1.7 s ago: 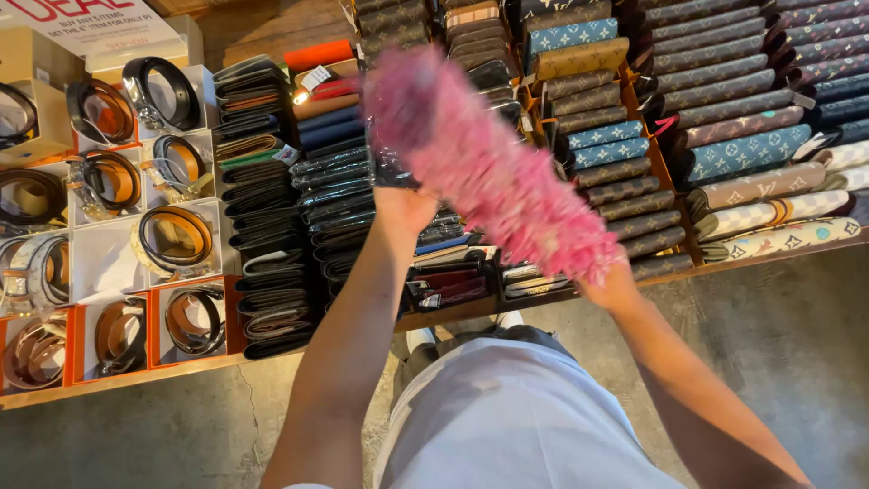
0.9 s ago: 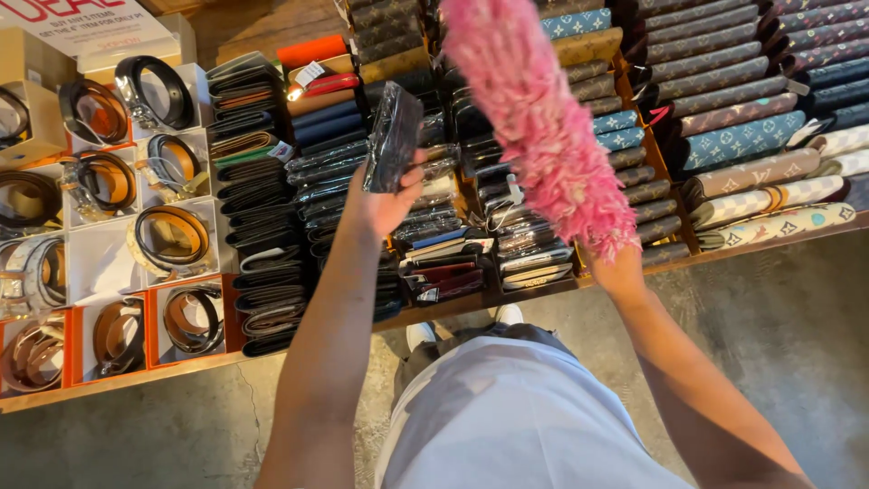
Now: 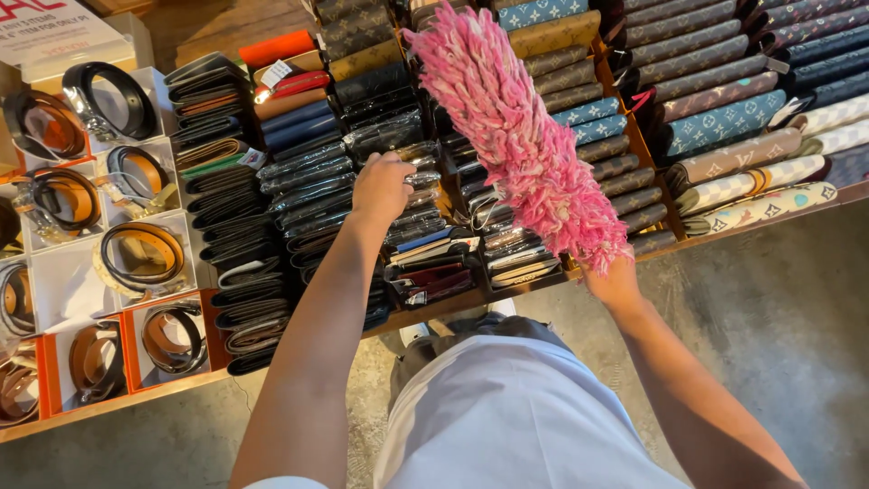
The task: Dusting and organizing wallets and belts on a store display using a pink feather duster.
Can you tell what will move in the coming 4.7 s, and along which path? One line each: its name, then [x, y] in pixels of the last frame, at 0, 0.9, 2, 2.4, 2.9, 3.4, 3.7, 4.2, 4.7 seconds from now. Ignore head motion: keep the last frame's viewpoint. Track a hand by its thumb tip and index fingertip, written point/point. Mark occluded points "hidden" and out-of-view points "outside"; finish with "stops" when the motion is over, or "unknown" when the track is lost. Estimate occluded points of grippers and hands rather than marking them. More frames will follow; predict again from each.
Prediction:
pink feather duster: [519, 140] [514, 128] [509, 125] [532, 116] [531, 113] [524, 110] [537, 112] [493, 119] [457, 132]
plastic-wrapped black wallet: [387, 134] [391, 141] [387, 143] [393, 137] [404, 155] [395, 153] stops
glossy black wallet: [382, 115] [382, 115] [382, 115] [382, 115] [382, 115] [393, 119] [398, 121] [365, 75] [342, 123]
left hand: [408, 190]/[413, 170] [411, 193]/[414, 180] [405, 193]/[417, 184] [384, 157]/[384, 120] [387, 170]/[405, 151] [383, 149]/[383, 123] [380, 144]/[384, 128] [343, 77]/[346, 77] [307, 86]/[332, 86]
right hand: [570, 246]/[576, 222] [569, 237]/[568, 217] [563, 233]/[563, 216] [569, 227]/[570, 211] [569, 229]/[571, 212] [573, 229]/[572, 218] [574, 228]/[575, 218] [552, 223]/[551, 207] [542, 227]/[538, 210]

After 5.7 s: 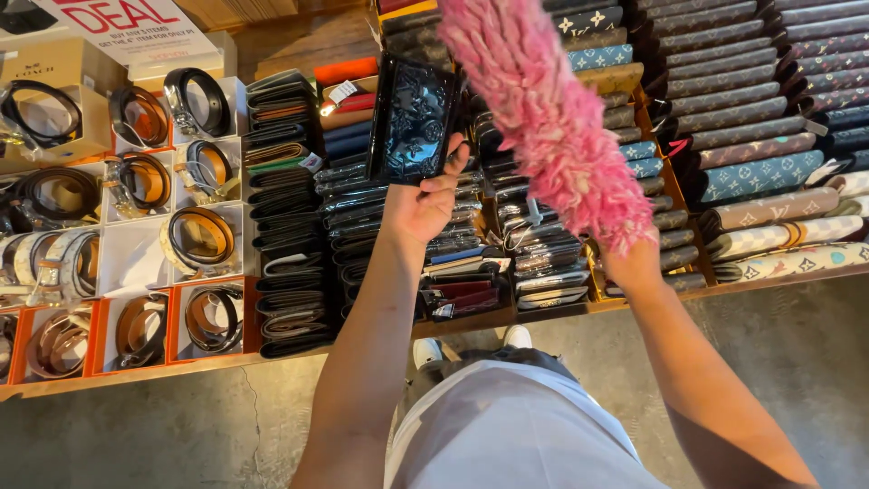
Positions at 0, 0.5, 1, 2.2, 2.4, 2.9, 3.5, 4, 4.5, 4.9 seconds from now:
pink feather duster: [550, 122] [501, 125] [548, 85] [558, 116] [569, 119] [568, 124] [565, 120] [584, 127] [577, 137] [582, 142]
glossy black wallet: [414, 120] [404, 125] [426, 124] [425, 82] [439, 105] [448, 116] [456, 133] [460, 140] stops
left hand: [432, 146]/[454, 138] [427, 146]/[445, 146] [432, 148]/[455, 147] [408, 121]/[389, 88] [421, 131]/[422, 99] [425, 141]/[434, 117] [437, 145]/[445, 124] [433, 136]/[438, 113] [448, 159]/[449, 146] [435, 158]/[441, 144]
right hand: [594, 226]/[590, 207] [564, 226]/[562, 208] [569, 181]/[570, 183] [592, 234]/[593, 240] [598, 237]/[599, 242] [600, 241]/[602, 248] [591, 235]/[594, 241] [602, 243]/[602, 250] [598, 248]/[598, 260] [600, 254]/[599, 265]

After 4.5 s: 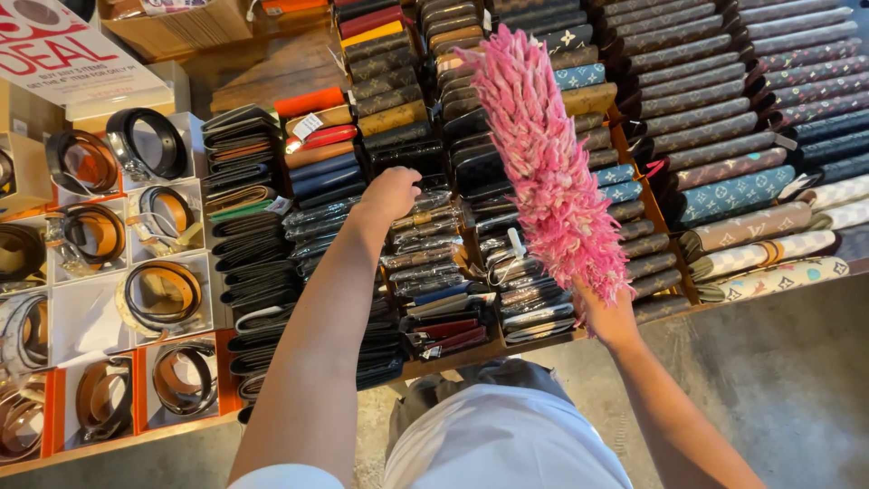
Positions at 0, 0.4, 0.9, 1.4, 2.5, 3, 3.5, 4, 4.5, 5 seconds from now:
pink feather duster: [547, 166] [553, 171] [549, 165] [492, 193] [496, 179] [550, 143] [486, 187] [538, 145] [510, 159] [546, 156]
glossy black wallet: [411, 159] [419, 160] [408, 148] [376, 148] [359, 165] [350, 169] [378, 157] [396, 180] [386, 191] [330, 172]
left hand: [418, 192]/[418, 178] [404, 193]/[409, 177] [373, 139]/[376, 123] [372, 150]/[361, 126] [330, 160]/[347, 152] [297, 179]/[360, 170] [346, 173]/[393, 145] [343, 179]/[411, 167] [336, 185]/[401, 181] [266, 181]/[354, 161]
right hand: [577, 278]/[578, 291] [579, 285]/[579, 295] [573, 277]/[575, 291] [563, 278]/[556, 265] [573, 282]/[570, 262] [585, 269]/[586, 269] [547, 297]/[548, 292] [601, 258]/[596, 242] [582, 278]/[578, 254] [570, 283]/[573, 286]

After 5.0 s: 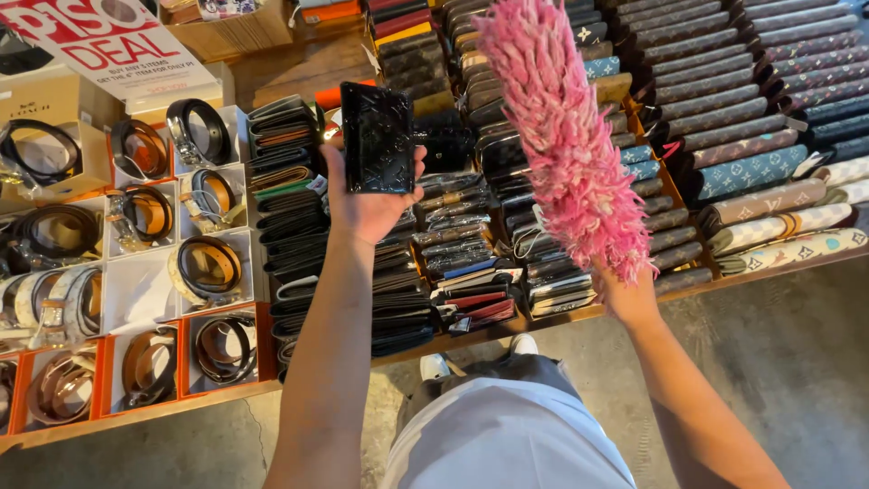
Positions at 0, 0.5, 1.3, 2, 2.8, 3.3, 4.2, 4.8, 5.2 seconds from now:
pink feather duster: [570, 139] [576, 128] [556, 114] [552, 122] [553, 126] [565, 131] [540, 131] [488, 164] [558, 109]
glossy black wallet: [377, 139] [426, 119] [450, 146] [452, 155] stops
matte black embossed wallet: [437, 122] [437, 122] [437, 122] [437, 122] [437, 122] [442, 127] [429, 91] [436, 85] [405, 94]
left hand: [320, 147]/[398, 132] [420, 136]/[405, 102] [430, 171]/[442, 148] [431, 176]/[440, 157] [447, 175]/[440, 148] [427, 148]/[420, 126] [405, 100]/[405, 97] [408, 118]/[404, 108] [396, 117]/[422, 104]
right hand: [594, 260]/[597, 263] [602, 250]/[604, 259] [591, 235]/[592, 240] [588, 236]/[589, 248] [583, 235]/[584, 239] [591, 240]/[593, 255] [589, 223]/[589, 218] [569, 236]/[564, 222] [598, 232]/[595, 234]

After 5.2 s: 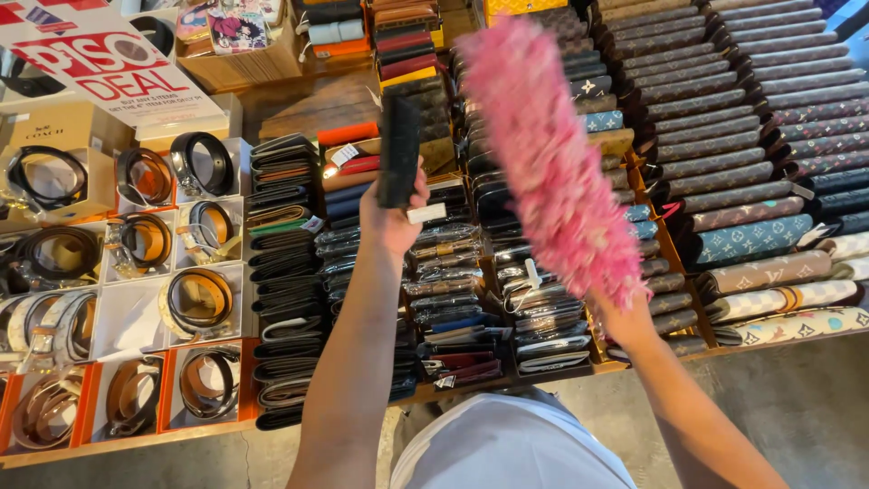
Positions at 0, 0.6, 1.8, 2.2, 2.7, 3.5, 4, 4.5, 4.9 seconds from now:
pink feather duster: [554, 163] [496, 218] [572, 194] [577, 193] [553, 188] [550, 195] [558, 195] [512, 199] [513, 183]
matte black embossed wallet: [399, 149] [412, 156] [437, 167] [439, 173] [441, 183] stops
tan monogram wallet: [428, 147] [428, 147] [428, 147] [428, 147] [428, 147] [434, 155] [436, 152] [411, 118] [416, 153]
left hand: [390, 169]/[416, 158] [418, 162]/[449, 164] [426, 180]/[424, 160] [424, 187]/[423, 164] [425, 192]/[432, 173] [414, 165]/[414, 143] [420, 164]/[420, 148] [382, 115]/[389, 117] [380, 138]/[390, 134]
right hand: [590, 288]/[587, 289] [577, 297]/[570, 280] [598, 304]/[600, 304] [603, 307]/[603, 308] [586, 296]/[588, 296] [579, 300]/[581, 310] [583, 301]/[584, 310] [567, 293]/[567, 278] [567, 280]/[565, 274]

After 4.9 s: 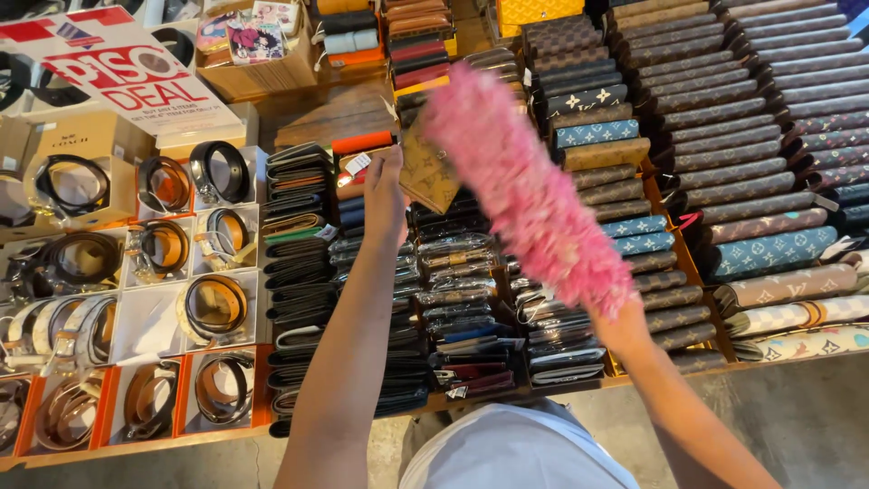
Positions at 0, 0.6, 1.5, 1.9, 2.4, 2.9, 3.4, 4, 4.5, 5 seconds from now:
pink feather duster: [527, 193] [488, 234] [509, 195] [513, 177] [506, 176] [583, 166] [589, 185] [561, 188] [573, 203] [573, 193]
tan monogram wallet: [429, 166] [453, 146] [386, 194] [392, 191] [410, 190] [420, 129] [450, 161] stops
dark brown monogram wallet: [438, 144] [438, 144] [438, 144] [438, 144] [438, 144] [438, 144] [438, 144] [440, 143] [436, 129] [416, 111]
left hand: [393, 150]/[404, 147] [388, 174]/[400, 157] [396, 186]/[431, 172] [410, 188]/[432, 180] [424, 189]/[451, 191] [404, 139]/[389, 131] [443, 168]/[430, 154] [428, 153]/[424, 143] [431, 165]/[423, 147] [401, 118]/[390, 112]
right hand: [582, 292]/[579, 285] [565, 314]/[559, 299] [571, 301]/[571, 278] [573, 281]/[569, 266] [568, 277]/[567, 262] [603, 290]/[604, 293] [607, 297]/[607, 301] [590, 293]/[591, 303] [596, 301]/[597, 309] [595, 297]/[595, 309]

